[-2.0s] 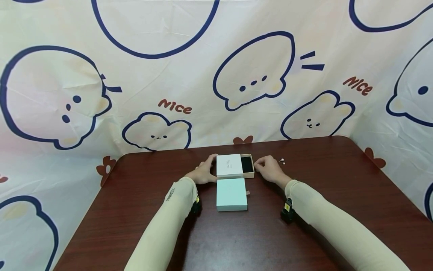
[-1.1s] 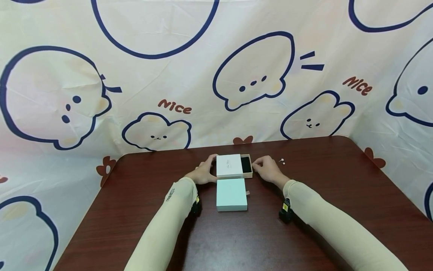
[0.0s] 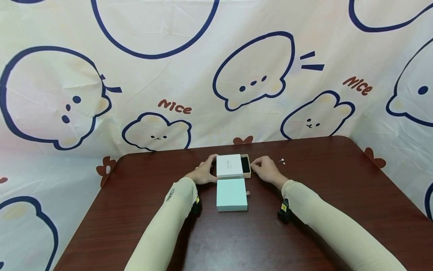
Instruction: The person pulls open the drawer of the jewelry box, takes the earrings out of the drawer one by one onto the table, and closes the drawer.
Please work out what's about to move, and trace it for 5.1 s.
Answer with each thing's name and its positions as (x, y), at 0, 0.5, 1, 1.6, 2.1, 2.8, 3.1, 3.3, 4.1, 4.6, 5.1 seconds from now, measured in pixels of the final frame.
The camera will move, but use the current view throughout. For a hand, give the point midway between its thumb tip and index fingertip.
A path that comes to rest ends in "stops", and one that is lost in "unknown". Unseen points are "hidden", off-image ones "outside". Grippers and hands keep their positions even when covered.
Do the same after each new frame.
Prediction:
right hand: (247, 166) (246, 166) (246, 166) (245, 166) (244, 166) (242, 166) (240, 166) stops

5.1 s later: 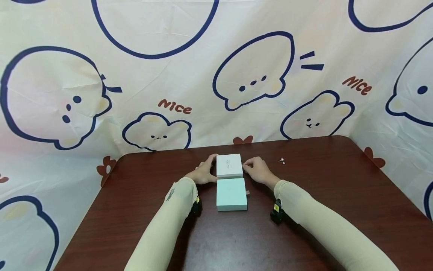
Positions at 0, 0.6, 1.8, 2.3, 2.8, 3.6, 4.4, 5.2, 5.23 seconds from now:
left hand: (216, 166) (216, 165) (214, 164) (210, 162) (210, 162) (218, 177) (221, 191) (217, 192) (217, 191)
right hand: (238, 166) (241, 166) (243, 167) (247, 166) (248, 169) (248, 179) (248, 187) (245, 191) (245, 191)

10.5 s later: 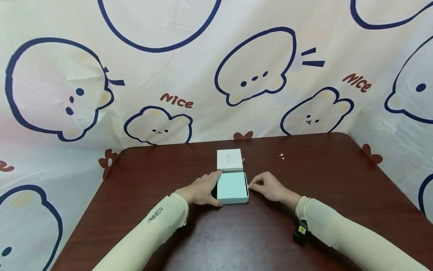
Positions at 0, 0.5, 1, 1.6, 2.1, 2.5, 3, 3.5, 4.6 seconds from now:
right hand: (245, 187) (246, 187) (247, 187) (247, 187) (249, 187) (250, 186) (252, 187) (254, 187) (257, 186)

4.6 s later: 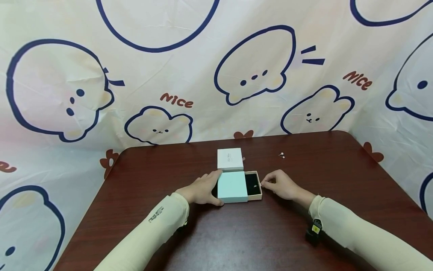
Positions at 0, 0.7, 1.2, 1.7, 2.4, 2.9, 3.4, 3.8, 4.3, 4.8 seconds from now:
right hand: (257, 185) (259, 184) (262, 184) (264, 184) (267, 184) (269, 184) stops

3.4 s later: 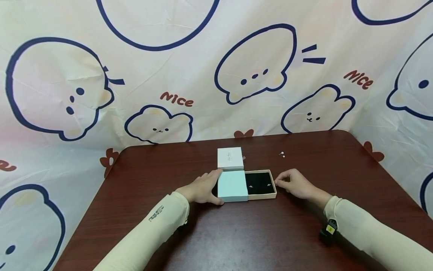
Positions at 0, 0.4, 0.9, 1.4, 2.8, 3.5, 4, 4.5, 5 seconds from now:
right hand: (271, 183) (271, 184) (271, 183) (271, 182) (268, 173) (262, 176) (257, 181) (253, 185) (251, 186)

